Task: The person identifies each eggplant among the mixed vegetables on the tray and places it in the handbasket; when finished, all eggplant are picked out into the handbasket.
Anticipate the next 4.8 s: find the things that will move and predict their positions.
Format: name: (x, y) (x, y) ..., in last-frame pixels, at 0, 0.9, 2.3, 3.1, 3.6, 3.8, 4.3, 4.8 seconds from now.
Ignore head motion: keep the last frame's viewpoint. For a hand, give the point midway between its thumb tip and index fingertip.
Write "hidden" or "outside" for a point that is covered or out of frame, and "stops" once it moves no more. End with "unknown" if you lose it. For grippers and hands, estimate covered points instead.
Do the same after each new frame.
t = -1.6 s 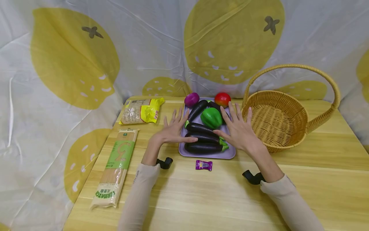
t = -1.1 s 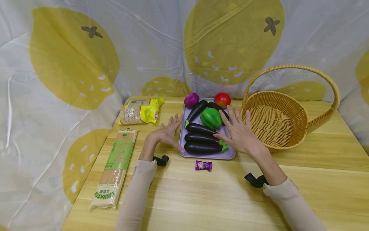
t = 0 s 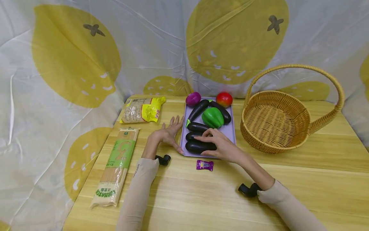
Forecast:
dark purple eggplant: (205, 148) (203, 149) (254, 107) (277, 108) (274, 109) stops
right hand: (194, 147) (193, 149) (244, 106) (268, 103) (265, 105) (263, 105) (264, 106) (262, 98)

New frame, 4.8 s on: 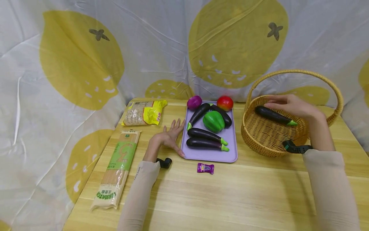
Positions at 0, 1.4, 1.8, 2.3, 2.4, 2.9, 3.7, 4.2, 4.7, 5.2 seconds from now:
dark purple eggplant: (206, 144) (204, 145) (203, 143) (203, 144) (204, 144) (204, 145) (238, 116) (268, 116) (276, 118) (273, 119)
right hand: (263, 101) (194, 145) (194, 143) (192, 144) (193, 144) (193, 143) (228, 114) (255, 110) (262, 112) (259, 113)

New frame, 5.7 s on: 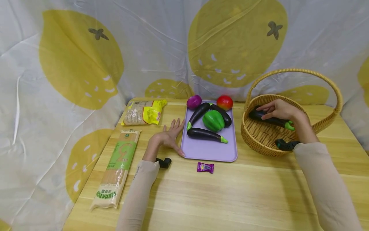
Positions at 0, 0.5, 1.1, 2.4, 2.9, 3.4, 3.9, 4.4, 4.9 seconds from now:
dark purple eggplant: (206, 134) (206, 134) (206, 134) (202, 133) (202, 135) (203, 136) (213, 128) (242, 113) (266, 116)
right hand: (256, 114) (256, 115) (243, 110) (189, 133) (189, 133) (190, 135) (199, 124) (230, 108) (253, 108)

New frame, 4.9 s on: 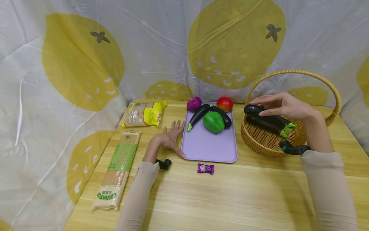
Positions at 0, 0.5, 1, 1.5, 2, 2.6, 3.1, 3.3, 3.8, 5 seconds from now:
dark purple eggplant: (266, 117) (269, 124) (269, 126) (269, 127) (265, 127) (264, 127) (264, 129) stops
right hand: (253, 109) (255, 116) (251, 119) (252, 123) (249, 124) (248, 124) (248, 123) (249, 119) (241, 111) (218, 110)

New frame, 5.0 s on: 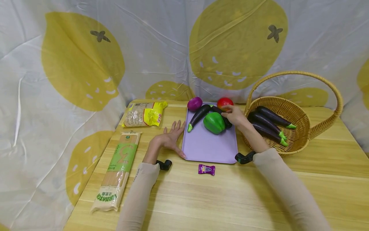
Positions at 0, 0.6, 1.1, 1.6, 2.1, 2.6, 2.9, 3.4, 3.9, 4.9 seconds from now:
dark purple eggplant: (221, 114) (222, 114) (222, 115) (221, 114) (223, 105) (236, 106) (251, 113) (272, 123) (278, 122) (271, 132)
right hand: (218, 110) (217, 111) (217, 111) (217, 111) (219, 100) (234, 101) (250, 108) (268, 117) (271, 117) (266, 127)

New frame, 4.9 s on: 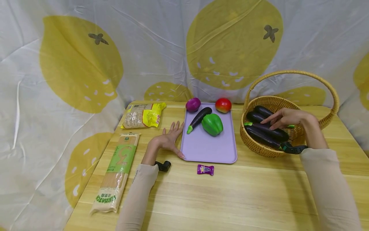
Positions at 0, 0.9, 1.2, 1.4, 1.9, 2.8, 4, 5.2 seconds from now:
dark purple eggplant: (199, 119) (199, 119) (199, 119) (199, 119) (197, 120) (195, 122) (190, 116) (267, 120)
right hand: (264, 127) (226, 116) (204, 117) (198, 118) (192, 121) (190, 125) (182, 119) (252, 115)

